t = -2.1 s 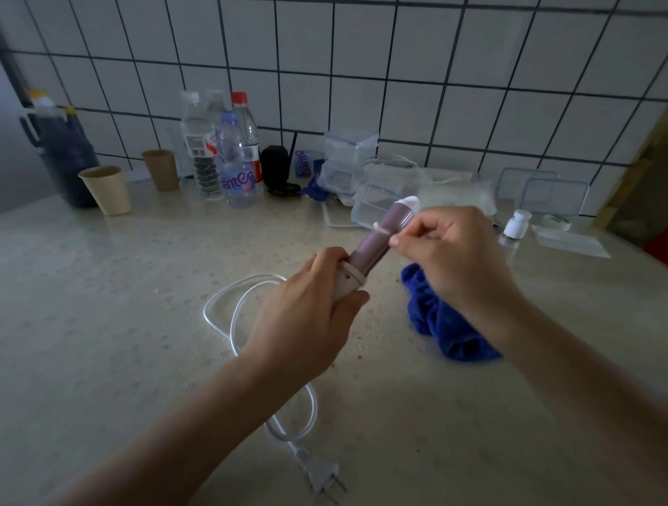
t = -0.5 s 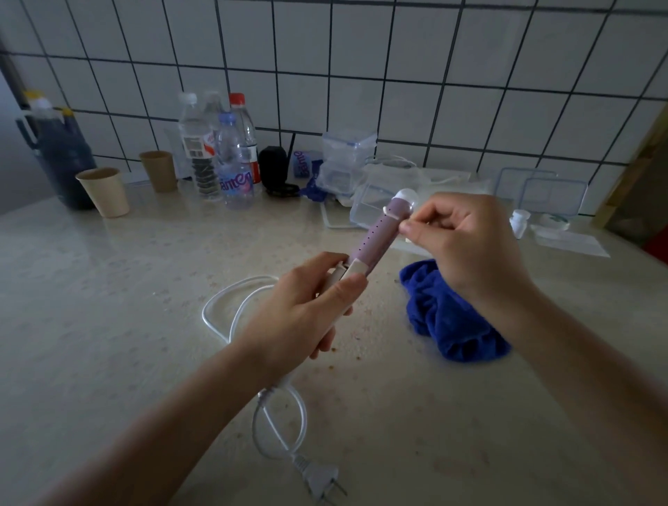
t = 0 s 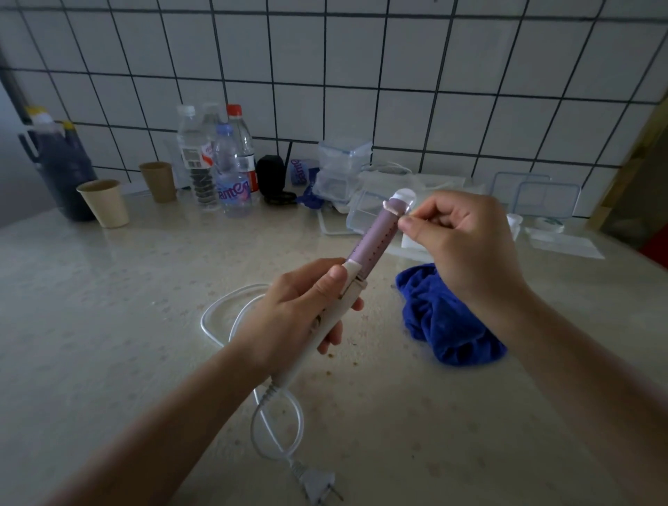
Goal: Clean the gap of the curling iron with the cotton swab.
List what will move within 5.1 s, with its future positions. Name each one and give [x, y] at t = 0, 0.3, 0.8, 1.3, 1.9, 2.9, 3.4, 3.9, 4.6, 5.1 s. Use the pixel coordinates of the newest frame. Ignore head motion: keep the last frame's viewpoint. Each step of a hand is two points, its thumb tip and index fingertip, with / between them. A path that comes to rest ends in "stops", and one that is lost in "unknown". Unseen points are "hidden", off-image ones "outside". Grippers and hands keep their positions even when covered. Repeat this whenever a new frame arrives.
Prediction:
pink and white corded curling iron: [349, 282] [336, 272] [333, 263] [344, 275] [345, 277] [341, 278] [339, 274] [335, 268] [328, 264] [334, 266]
cotton swab: [397, 214] [404, 205] [388, 218] [378, 244] [390, 226] [370, 251] [383, 234] [382, 237] [381, 242] [366, 250]
left hand: [342, 269]/[362, 273] [316, 251]/[341, 306] [315, 249]/[352, 284] [326, 263]/[352, 290] [324, 262]/[353, 301] [321, 258]/[350, 304] [334, 266]/[340, 296] [334, 267]/[337, 287] [330, 260]/[332, 287] [337, 268]/[336, 286]
right hand: [403, 220]/[410, 237] [408, 211]/[413, 226] [393, 218]/[391, 226] [378, 242]/[380, 254] [392, 228]/[400, 246] [375, 252]/[384, 268] [385, 233]/[389, 246] [377, 225]/[385, 238] [394, 235]/[385, 256] [373, 244]/[369, 259]

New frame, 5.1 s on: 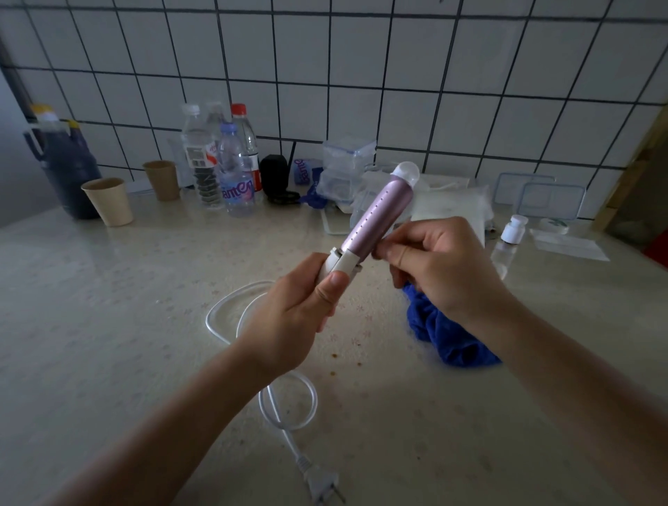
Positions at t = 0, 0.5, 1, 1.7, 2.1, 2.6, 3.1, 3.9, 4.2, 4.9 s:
pink and white corded curling iron: [340, 266] [341, 266] [341, 268] [344, 270] [346, 272] [346, 273] [343, 272] [295, 246] [299, 247] [327, 254]
cotton swab: [373, 250] hidden hidden [414, 223] [415, 221] [377, 249] [373, 253] [395, 219] [388, 221] [409, 215]
left hand: [344, 268]/[341, 286] [349, 270]/[339, 286] [351, 272]/[341, 287] [346, 271]/[340, 291] [346, 272]/[343, 298] [329, 260]/[351, 289] [321, 258]/[352, 292] [287, 235]/[328, 268] [288, 236]/[336, 265] [300, 238]/[356, 269]
right hand: [379, 245]/[376, 259] [405, 224]/[401, 244] [404, 225]/[399, 241] [421, 212]/[416, 230] [422, 211]/[414, 225] [382, 248]/[382, 269] [378, 252]/[381, 276] [406, 224]/[399, 242] [399, 230]/[392, 246] [423, 225]/[424, 252]

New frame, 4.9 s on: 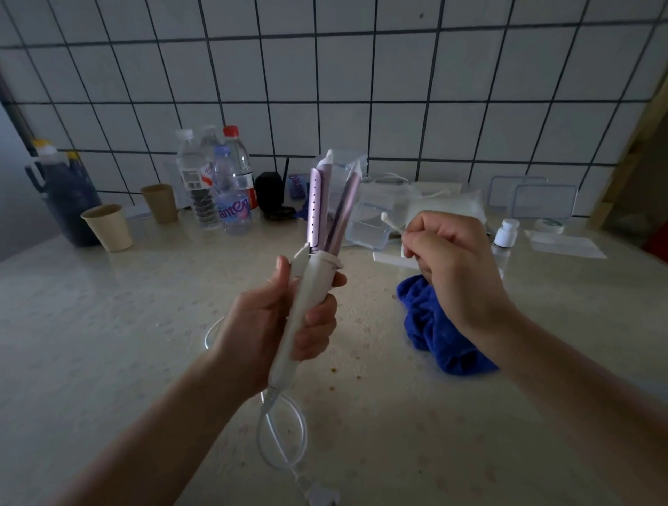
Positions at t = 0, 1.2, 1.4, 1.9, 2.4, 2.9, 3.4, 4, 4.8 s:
pink and white corded curling iron: [318, 270] [338, 283] [336, 281] [339, 283] [338, 282] [341, 284] [340, 284] [338, 284] [335, 282]
cotton swab: [396, 227] [387, 242] [359, 271] [375, 253] [391, 235] [408, 216] [386, 240] [368, 263] hidden
left hand: [290, 256]/[347, 284] [330, 279]/[348, 300] [330, 277]/[348, 300] [329, 279]/[344, 304] [328, 278]/[344, 300] [334, 280]/[349, 299] [335, 283]/[349, 301] [335, 286]/[345, 304] [332, 285]/[341, 303]
right hand: [410, 237]/[413, 263] [394, 241]/[396, 250] [364, 274]/[369, 284] [377, 261]/[380, 273] [404, 229]/[402, 237] [418, 215]/[417, 218] [391, 240]/[392, 249] [375, 264]/[380, 279] [374, 268]/[376, 281]

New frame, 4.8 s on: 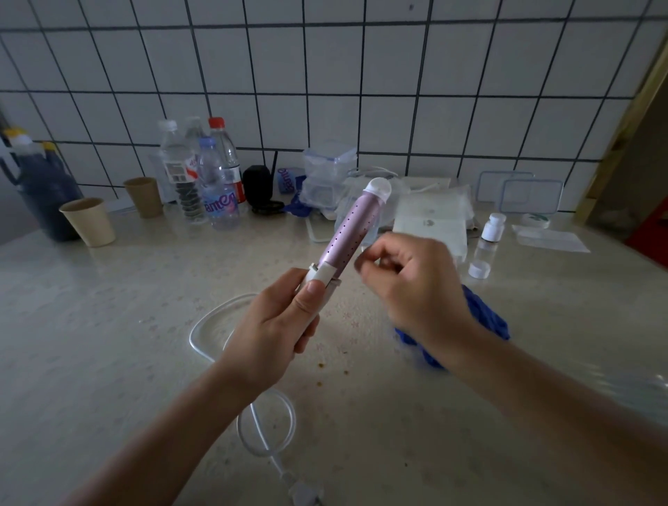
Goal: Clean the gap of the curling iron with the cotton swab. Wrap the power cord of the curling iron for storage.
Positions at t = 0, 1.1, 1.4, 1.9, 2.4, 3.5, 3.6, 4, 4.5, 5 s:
pink and white corded curling iron: [322, 276] [324, 278] [324, 278] [320, 275] [330, 286] [303, 231] [304, 242] [251, 289] [228, 310] [210, 328]
cotton swab: hidden [349, 262] [356, 259] hidden hidden [469, 412] stops
left hand: [318, 279]/[328, 298] [320, 279]/[329, 296] [319, 280]/[330, 296] [316, 274]/[327, 296] [331, 286]/[326, 310] [287, 280]/[322, 217] [281, 288]/[319, 230] [265, 364]/[260, 275] [215, 369]/[233, 292] [168, 359]/[216, 317]
right hand: [361, 263]/[363, 276] [356, 264]/[354, 271] [361, 260]/[360, 267] [376, 248]/[375, 256] [427, 353]/[429, 338] [264, 408]/[260, 409] [277, 398]/[270, 396] [315, 329]/[322, 330] [307, 274]/[322, 267] [357, 221]/[357, 220]

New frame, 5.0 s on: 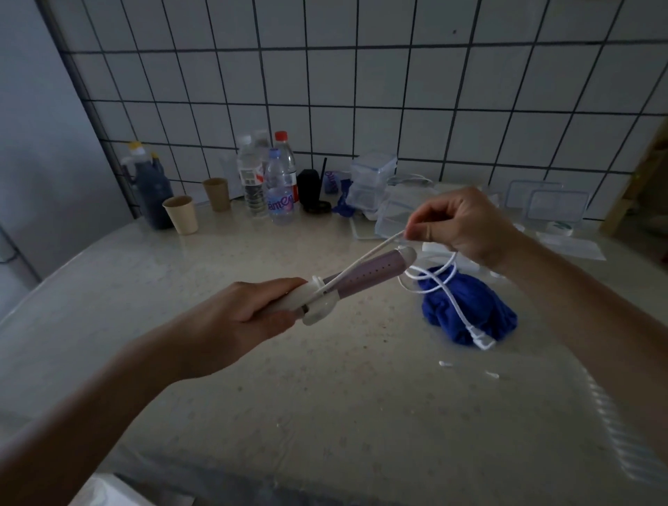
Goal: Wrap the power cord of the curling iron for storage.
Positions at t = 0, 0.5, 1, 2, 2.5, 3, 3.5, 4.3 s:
pink and white corded curling iron: [315, 296] [326, 242] [331, 284] [311, 294] [305, 262] [288, 324] [282, 302] [282, 318]
left hand: [294, 312]/[317, 290] [311, 267]/[323, 241] [316, 298]/[329, 271] [295, 308]/[307, 286] [291, 281]/[302, 255] [263, 336]/[289, 314] [268, 316]/[284, 291] [261, 334]/[283, 308]
right hand: [406, 235]/[406, 233] [338, 309]/[350, 334] [348, 287]/[355, 289] [340, 234]/[352, 236] [333, 309]/[333, 316] [347, 287]/[352, 291] [316, 313]/[325, 327] [334, 267]/[337, 273]

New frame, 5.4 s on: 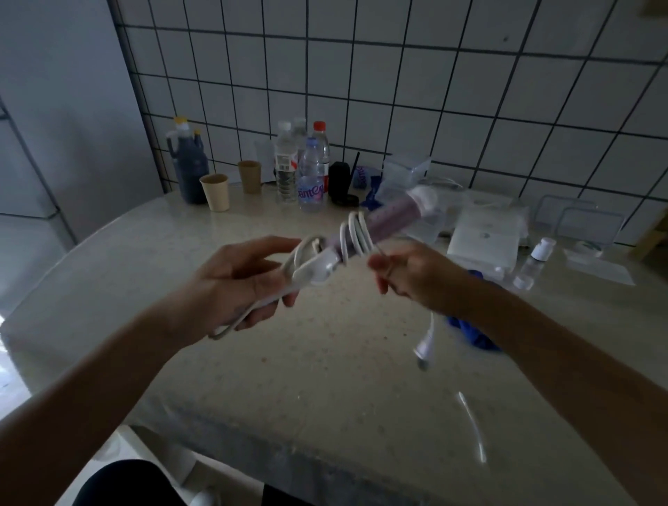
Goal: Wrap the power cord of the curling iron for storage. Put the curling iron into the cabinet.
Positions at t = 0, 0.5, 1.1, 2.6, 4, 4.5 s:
pink and white corded curling iron: [311, 264] [323, 336] [365, 271] [373, 345] [289, 214] outside
left hand: [286, 272]/[308, 251] [304, 328]/[332, 319] [362, 304]/[348, 288] [282, 355]/[265, 321] outside/[16, 221] unknown
right hand: [369, 267]/[380, 292] [369, 285]/[372, 287] [348, 268]/[350, 263] [360, 346]/[376, 322] [273, 229]/[267, 196] outside

